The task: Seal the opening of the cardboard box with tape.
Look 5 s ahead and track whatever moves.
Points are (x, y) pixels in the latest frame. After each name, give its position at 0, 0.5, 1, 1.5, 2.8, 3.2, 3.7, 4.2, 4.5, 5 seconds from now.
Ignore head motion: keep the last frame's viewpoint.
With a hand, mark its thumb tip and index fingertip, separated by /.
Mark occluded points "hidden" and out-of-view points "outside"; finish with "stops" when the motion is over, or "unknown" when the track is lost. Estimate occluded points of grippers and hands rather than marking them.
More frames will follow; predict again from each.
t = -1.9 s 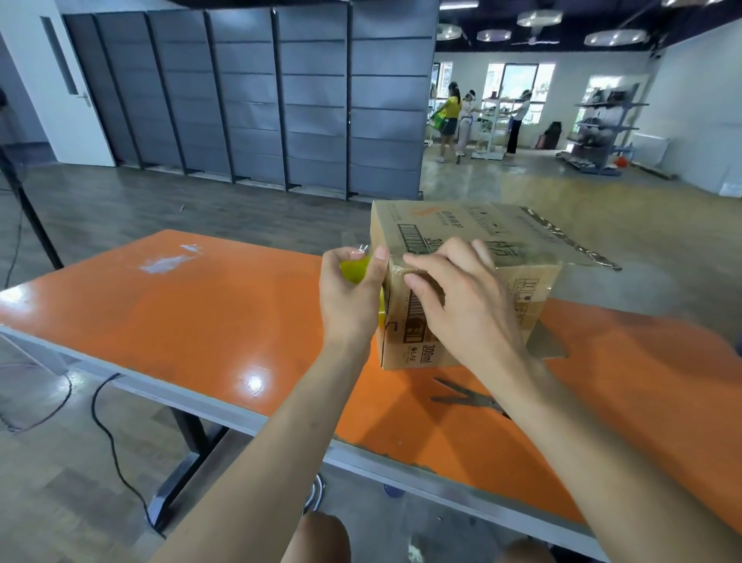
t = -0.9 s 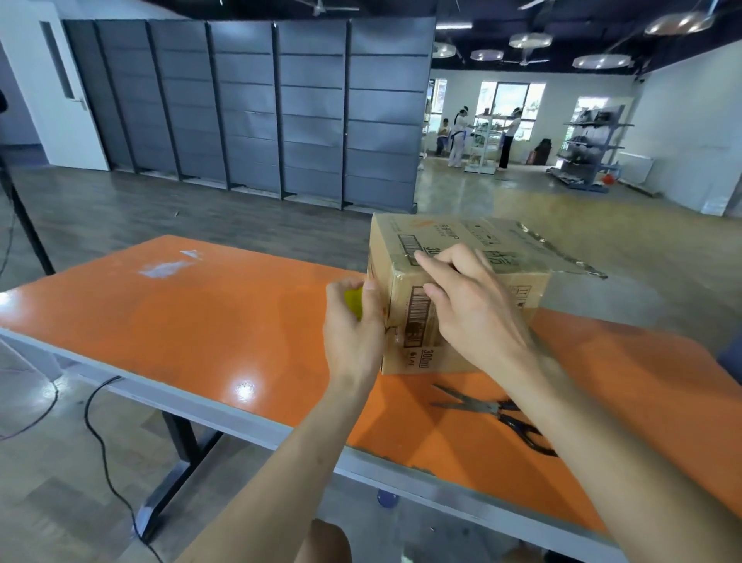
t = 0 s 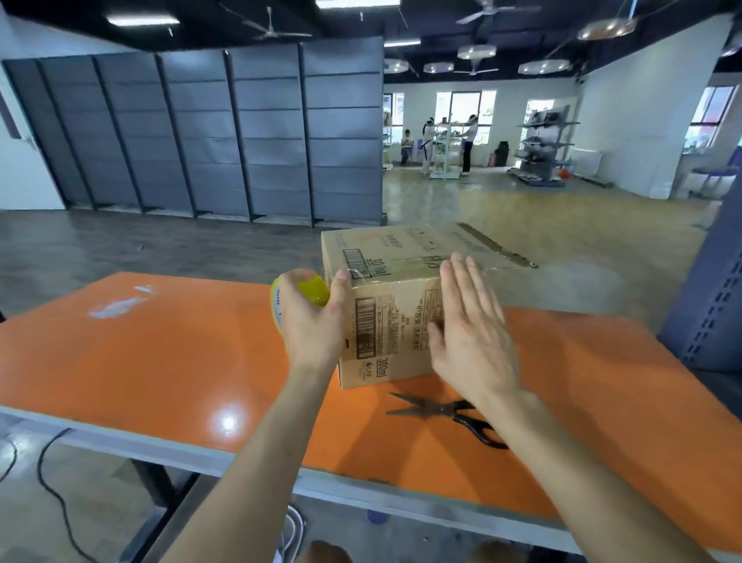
plain brown cardboard box: (403, 302) (385, 293) (338, 287) (291, 283) (227, 297) stops
yellow tape roll: (299, 300) (275, 303) (204, 338) (160, 340) (332, 404) (325, 401) (322, 398) (339, 404) (339, 397) (330, 399)
left hand: (340, 268)/(316, 276) (304, 269)/(292, 282) (229, 318)/(219, 307) (188, 330)/(188, 310) (383, 415)/(363, 369) (374, 402)/(376, 383) (364, 387)/(362, 385) (361, 381)/(362, 384) (366, 383)/(367, 383) (380, 401)/(355, 337)
right hand: (435, 324)/(454, 263) (434, 328)/(418, 274) (413, 335)/(417, 275) (344, 327)/(328, 270) (387, 403)/(388, 400) (384, 394)/(386, 381) (394, 380)/(382, 363) (374, 386)/(368, 378) (381, 385)/(375, 389) (396, 382)/(386, 378)

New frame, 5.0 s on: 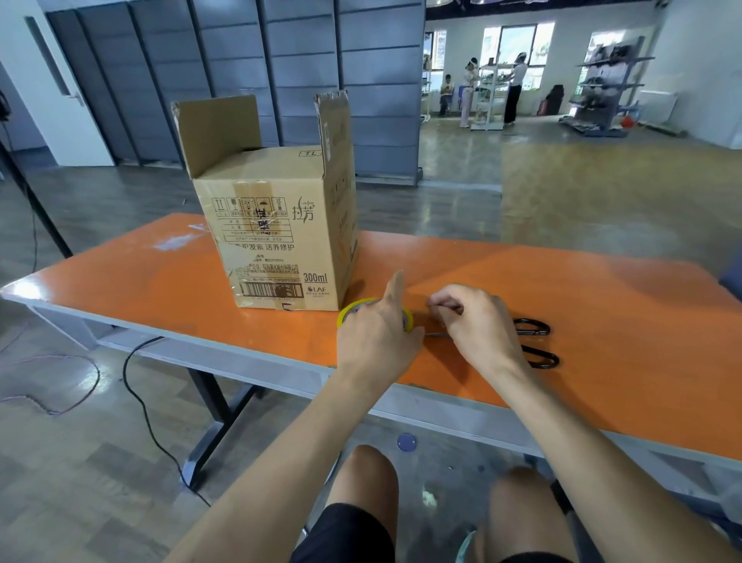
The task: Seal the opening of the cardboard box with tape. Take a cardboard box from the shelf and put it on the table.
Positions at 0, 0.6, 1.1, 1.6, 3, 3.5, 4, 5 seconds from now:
plain brown cardboard box: (278, 224) (278, 224) (285, 225) (228, 220) (146, 187) (147, 184) stops
yellow tape roll: (373, 318) (376, 334) stops
left hand: (421, 319)/(398, 260) (363, 274)/(350, 241) (269, 219)/(211, 196) (204, 220)/(149, 203) (96, 214)/(93, 229) unknown
right hand: (436, 306)/(426, 302) (393, 272)/(384, 266) (308, 252)/(328, 234) (248, 243)/(272, 228) unknown

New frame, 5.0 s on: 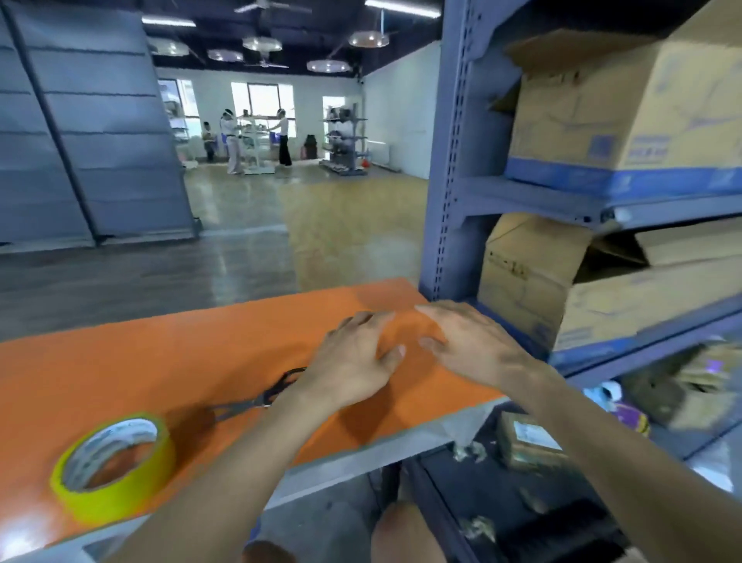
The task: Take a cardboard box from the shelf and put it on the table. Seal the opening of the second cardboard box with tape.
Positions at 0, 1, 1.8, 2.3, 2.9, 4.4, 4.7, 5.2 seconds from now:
black-handled scissors: (264, 398) (264, 398) (264, 398) (264, 398) (264, 398) (329, 387) (341, 381) (358, 393)
Diamond cardboard box with blue stripe: (559, 293) (571, 287) (645, 364) (429, 359) (226, 323) (249, 329) (251, 334) (241, 337)
left hand: (402, 344)/(394, 307) (587, 289)/(576, 285) (581, 298)/(568, 304) (392, 274)/(381, 279) (203, 293)/(197, 293) (240, 296)/(220, 301) (264, 296)/(245, 298) (262, 325)/(259, 314)
right hand: (417, 334)/(414, 298) (593, 319)/(592, 296) (622, 329)/(647, 359) (447, 302)/(468, 317) (274, 324)/(272, 319) (347, 379)/(336, 376) (367, 368)/(342, 346) (306, 376)/(294, 344)

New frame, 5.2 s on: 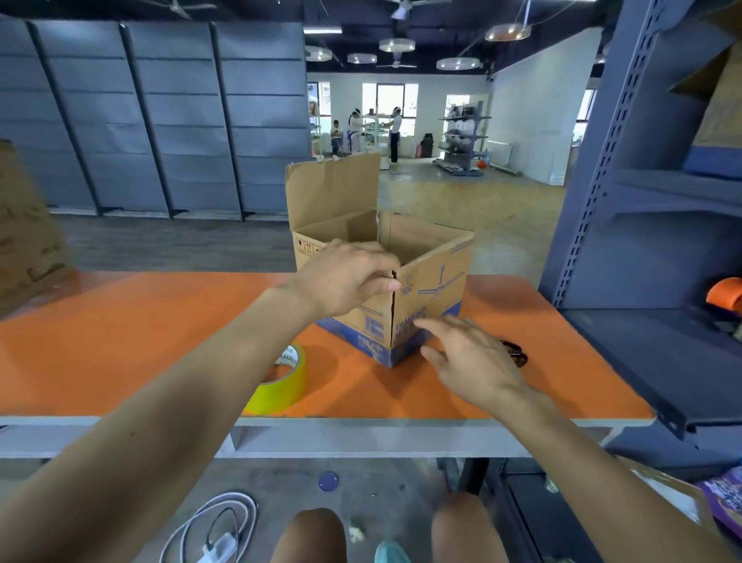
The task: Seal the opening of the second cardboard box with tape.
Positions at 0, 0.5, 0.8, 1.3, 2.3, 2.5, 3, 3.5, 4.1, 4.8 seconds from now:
Diamond cardboard box with blue stripe: (383, 288) (325, 299) (325, 303) (332, 278) (350, 285) (348, 286) (351, 288) (349, 285) stops
left hand: (395, 285)/(391, 276) (392, 281)/(380, 282) (399, 282)/(378, 284) (377, 233)/(363, 255) (307, 221)/(238, 203) (318, 222)/(239, 170) (302, 221)/(301, 217) (306, 228)/(318, 223) (301, 220)/(305, 197) (287, 218)/(308, 211)
right hand: (424, 342)/(416, 311) (385, 338)/(392, 296) (385, 358)/(394, 311) (393, 332)/(404, 292) (396, 238)/(387, 225) (397, 238)/(388, 224) (395, 237)/(384, 225) (392, 235)/(379, 222) (396, 232)/(388, 213) (394, 237)/(389, 215)

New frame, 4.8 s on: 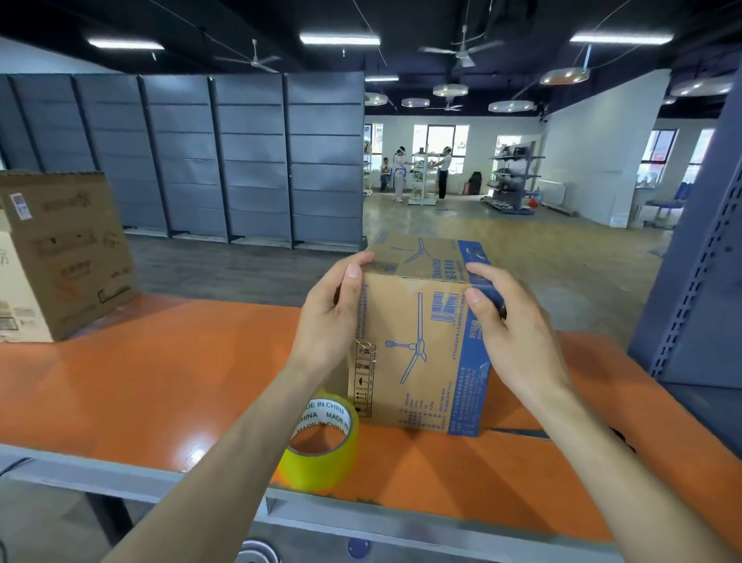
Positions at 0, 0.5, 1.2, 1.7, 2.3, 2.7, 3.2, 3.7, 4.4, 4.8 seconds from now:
yellow tape roll: (318, 441) (318, 441) (318, 441) (318, 441) (318, 441) (318, 441) (330, 426) (393, 373) (408, 325) (424, 338)
Diamond cardboard box with blue stripe: (417, 337) (417, 335) (419, 335) (418, 329) (413, 330) (415, 326) (420, 326) (422, 314) stops
left hand: (353, 262)/(375, 254) (353, 258)/(379, 249) (350, 264)/(379, 262) (354, 269)/(376, 265) (352, 273)/(368, 269) (357, 272)/(366, 266) (357, 271)/(368, 266) (358, 264)/(373, 261) (353, 279)/(385, 274) (389, 332)/(398, 284)
right hand: (474, 290)/(467, 264) (476, 296)/(466, 263) (477, 296)/(465, 267) (471, 266)/(457, 272) (455, 295)/(458, 260) (334, 383)/(315, 380) (317, 436)/(302, 374) (402, 393)/(386, 341) (441, 383)/(434, 375) (471, 393)/(441, 379)

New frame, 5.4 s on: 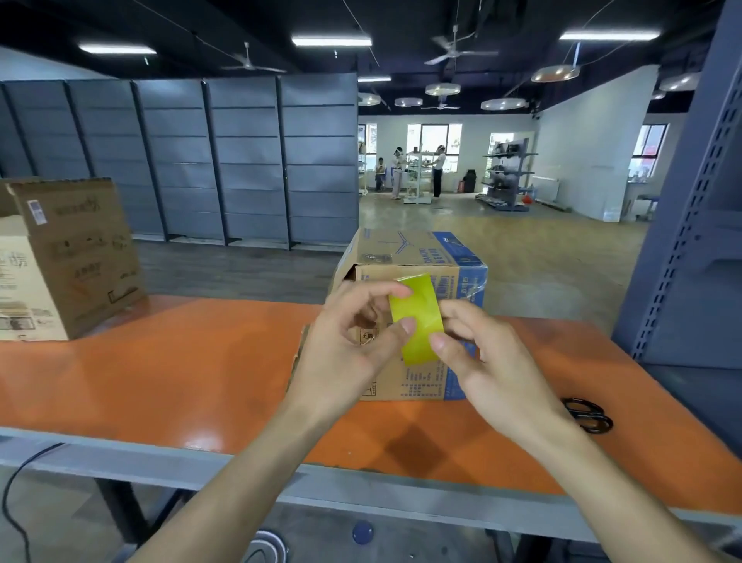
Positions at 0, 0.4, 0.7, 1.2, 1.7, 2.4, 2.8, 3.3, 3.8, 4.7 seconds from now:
yellow tape roll: (416, 319) (413, 358) (430, 377) (442, 393) (441, 397) (414, 381) (406, 368) (397, 346) (393, 348) (389, 333)
left hand: (415, 324)/(412, 294) (415, 340)/(440, 309) (413, 353)/(432, 333) (436, 369)/(441, 360) (420, 359)/(424, 363) (396, 330)/(406, 325) (389, 301)/(396, 304) (388, 251)/(395, 256) (375, 209)/(382, 217) (374, 238)/(377, 239)
right hand: (432, 338)/(412, 318) (432, 340)/(405, 335) (451, 335)/(442, 328) (455, 338)/(443, 334) (448, 340)/(436, 328) (405, 350)/(404, 310) (402, 319)/(397, 302) (395, 265)/(389, 286) (379, 286)/(386, 274) (371, 269)/(371, 259)

